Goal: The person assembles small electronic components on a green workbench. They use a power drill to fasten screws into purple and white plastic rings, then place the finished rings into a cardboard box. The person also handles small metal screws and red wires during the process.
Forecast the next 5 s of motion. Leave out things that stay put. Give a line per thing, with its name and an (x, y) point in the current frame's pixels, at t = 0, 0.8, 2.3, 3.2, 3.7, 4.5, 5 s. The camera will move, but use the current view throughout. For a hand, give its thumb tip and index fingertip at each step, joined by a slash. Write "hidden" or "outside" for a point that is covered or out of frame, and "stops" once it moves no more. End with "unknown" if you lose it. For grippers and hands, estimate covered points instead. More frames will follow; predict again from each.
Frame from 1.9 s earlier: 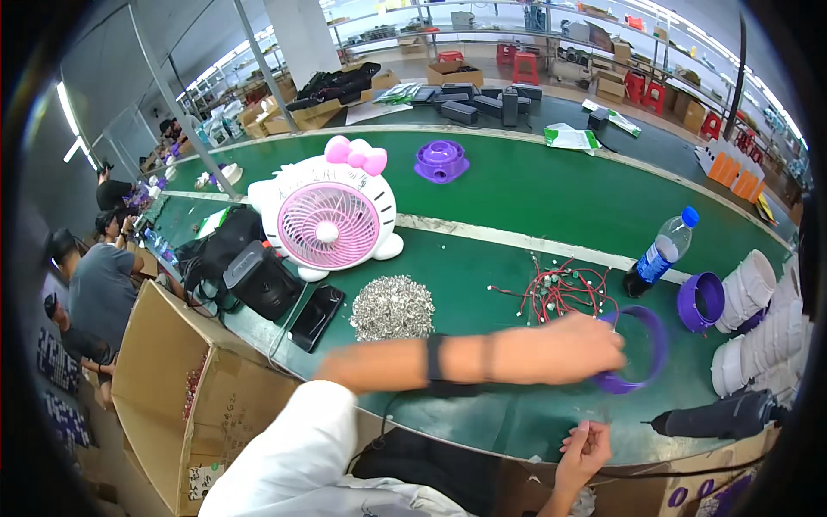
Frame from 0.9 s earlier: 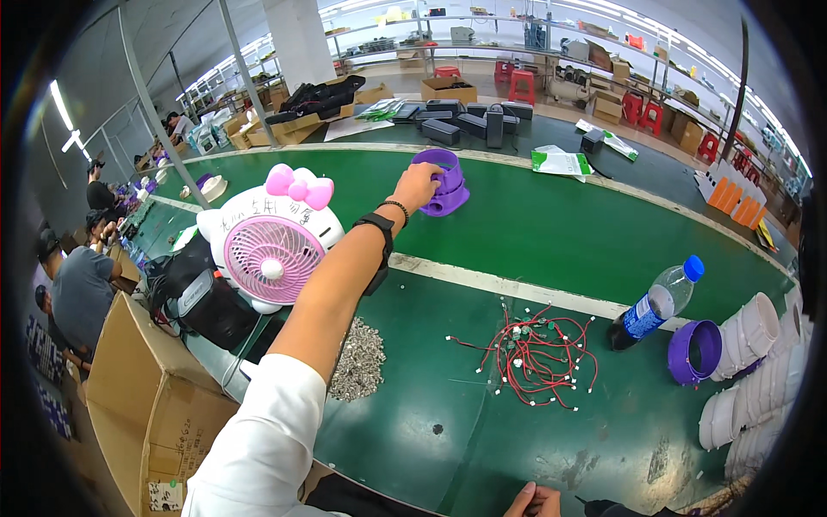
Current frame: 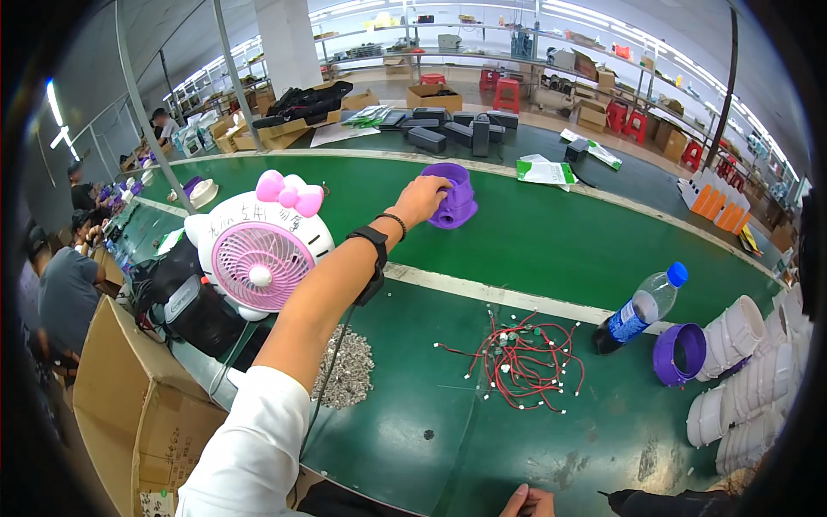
purple plastic ring: (445, 185) (469, 188) (509, 199) (547, 256) stops
white plastic ring: hidden hidden (328, 235) (328, 235) (328, 235) (426, 398) (397, 459)
dark gray electric screwdriver: (665, 504) (665, 504) (665, 504) (665, 504) (665, 504) (683, 496) outside
left hand: (445, 195)/(450, 187) (461, 202)/(476, 191) (481, 225)/(510, 188) outside outside/(537, 504) (413, 422)/(399, 393) (419, 488)/(429, 478)
right hand: (525, 486)/(525, 492) (525, 486)/(523, 495) (523, 485)/(523, 492) (340, 477)/(352, 473) (414, 493)/(419, 484) (671, 502)/(702, 458) outside/(515, 507)

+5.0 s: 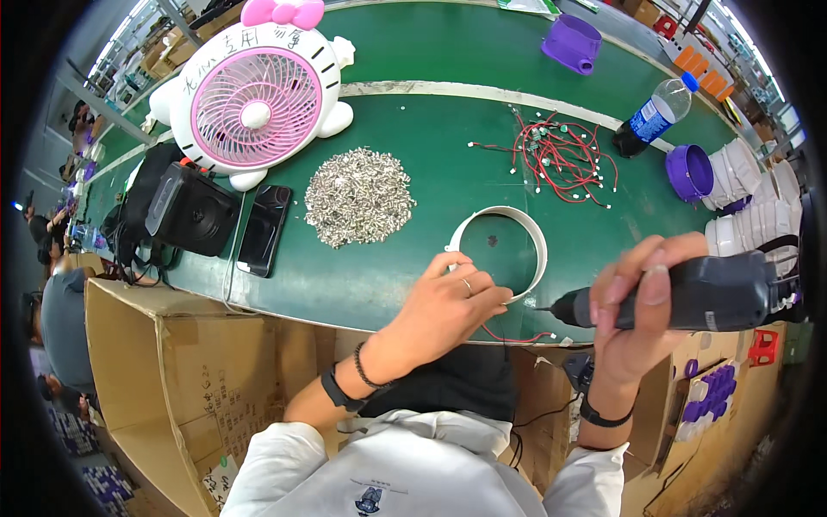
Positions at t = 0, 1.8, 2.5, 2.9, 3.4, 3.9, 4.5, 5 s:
white plastic ring: (499, 253) (491, 248) (490, 248) (494, 249) (498, 251) (498, 252) (518, 259) (523, 289)
dark gray electric screwdriver: (672, 296) (595, 295) (586, 282) (577, 281) (582, 296) (693, 263) (781, 310) (781, 310)
left hand: (495, 314)/(505, 296) (507, 315)/(517, 295) (473, 300)/(477, 269) (498, 311)/(500, 291) (496, 314)/(501, 296) (395, 227)/(394, 209) (485, 322)/(505, 308) (481, 344)/(505, 332)
right hand: (652, 269)/(659, 258) (617, 293)/(603, 275) (603, 266)/(602, 242) (585, 270)/(592, 246) (588, 287)/(597, 252) (635, 261)/(665, 213) (528, 307)/(545, 298) (531, 337)/(546, 324)

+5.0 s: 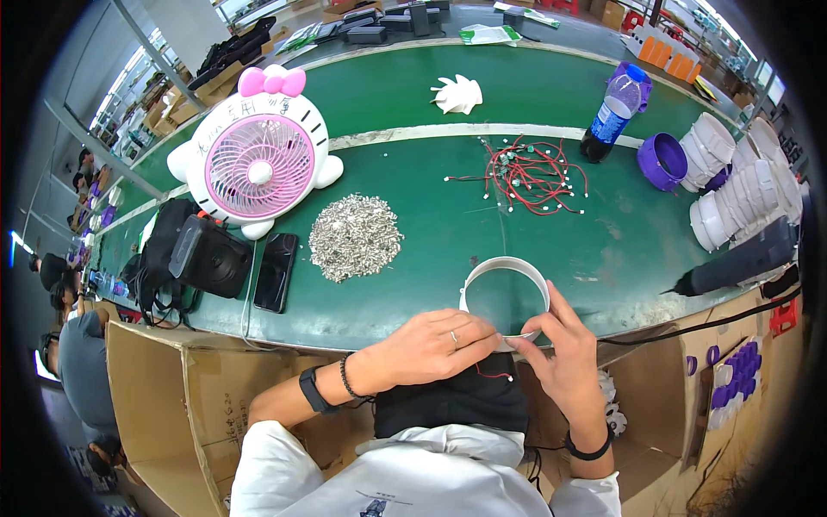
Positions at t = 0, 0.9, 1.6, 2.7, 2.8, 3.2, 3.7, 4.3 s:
white plastic ring: (505, 300) (555, 383) (595, 380) (538, 412) (519, 401) (428, 109) (363, 85) (384, 82)
white plastic fan blade: (457, 94) (457, 94) (496, 91) hidden hidden hidden hidden hidden
left hand: (473, 354)/(493, 340) (506, 159)/(510, 157) (492, 114)/(485, 95) (509, 421)/(531, 394) (490, 414)/(501, 400) (418, 143)/(416, 139) (369, 95)/(367, 94) (380, 94)/(381, 95)
right hand: (522, 344)/(533, 329) (582, 419)/(598, 404) (615, 387)/(620, 382) (570, 419)/(575, 412) (562, 395)/(563, 381) (548, 298)/(562, 270) (543, 298)/(550, 281) (545, 298)/(551, 282)

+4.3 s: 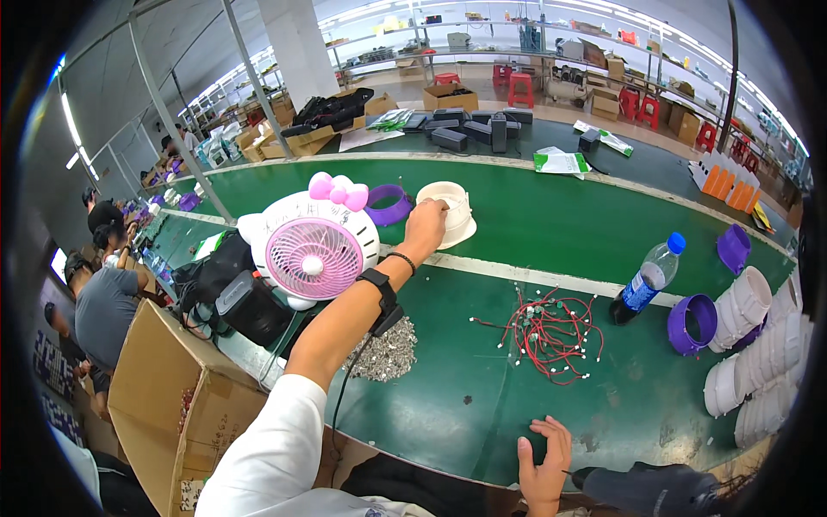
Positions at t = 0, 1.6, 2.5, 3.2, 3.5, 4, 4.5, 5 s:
white plastic ring: (443, 207) (446, 276) stops
purple plastic ring: (386, 204) (430, 435) (465, 411) (466, 411) (469, 411) (458, 411) (464, 411) (468, 411)
dark gray electric screwdriver: (653, 489) (675, 465) (557, 455) (549, 453) (545, 468) (554, 474) (540, 460) (543, 470)
left hand: (442, 211)/(443, 211) (456, 396)/(434, 402) (464, 454)/(469, 444) (466, 456)/(472, 445) (466, 458)/(471, 446) (448, 450)/(446, 442) (458, 456)/(464, 436) (459, 456)/(463, 441)
right hand: (523, 443)/(534, 431) (607, 484)/(666, 429) (479, 449)/(512, 432) (466, 444)/(503, 429) (459, 448)/(496, 438) (468, 465)/(508, 442) (456, 443)/(494, 427) (450, 453)/(492, 435)

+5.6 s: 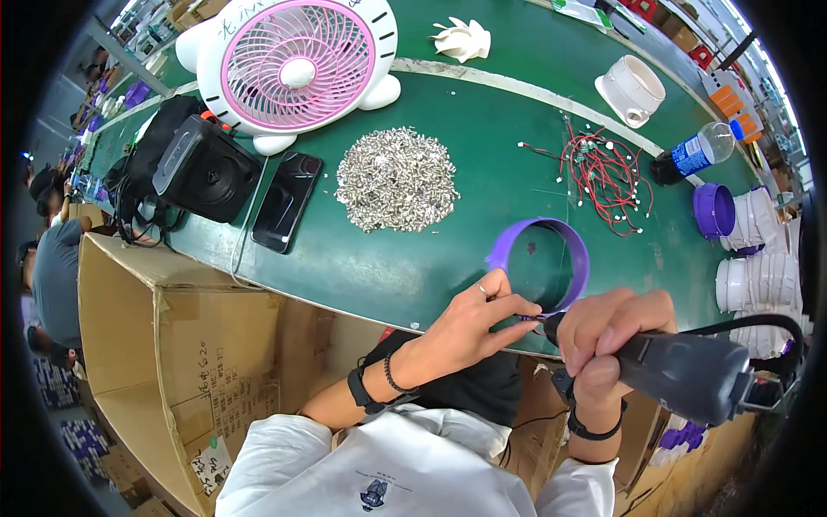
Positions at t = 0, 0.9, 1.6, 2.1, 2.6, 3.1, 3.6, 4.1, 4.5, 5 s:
purple plastic ring: (538, 268) (541, 269) (563, 281) (573, 358) (682, 412) (701, 306) stops
dark gray electric screwdriver: (656, 363) (733, 300) (752, 257) stops
white plastic fan blade: (463, 40) (463, 40) (463, 40) (533, 58) (523, 65) (533, 343) (571, 448) (534, 349) stops
left hand: (526, 330)/(539, 308) (439, 213)/(433, 183) (539, 342)/(563, 331) (536, 82)/(527, 52) (512, 60)/(507, 50) (522, 340)/(523, 323) (560, 454)/(578, 449) (511, 393)/(511, 391) (491, 359)/(523, 326) (474, 321)/(540, 280)
right hand: (598, 375)/(617, 326) (648, 284)/(693, 231) (558, 315)/(570, 311) (576, 397)/(585, 388) (634, 413)/(634, 404) (691, 369)/(699, 361) outside (508, 435)/(507, 434) (476, 403)/(479, 400) (465, 332)/(474, 328)

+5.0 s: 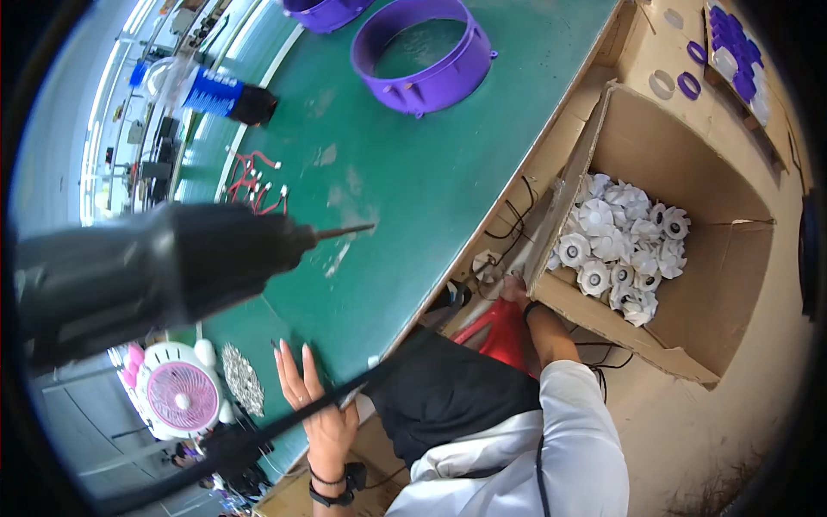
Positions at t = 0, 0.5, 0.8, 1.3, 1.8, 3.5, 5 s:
white plastic fan blade: (487, 266) hidden hidden hidden (477, 317) hidden hidden
left hand: (340, 398)/(304, 350) (338, 412)/(295, 364) (346, 410)/(294, 369) (339, 412)/(298, 375) (337, 404)/(305, 353) (413, 423)/(408, 393) (367, 380)/(327, 344)
right hand: (503, 292)/(507, 278) (482, 294)/(488, 285) (476, 293)/(482, 287) (474, 294)/(480, 292) (486, 337)/(485, 339) outside (436, 409)/(441, 397)

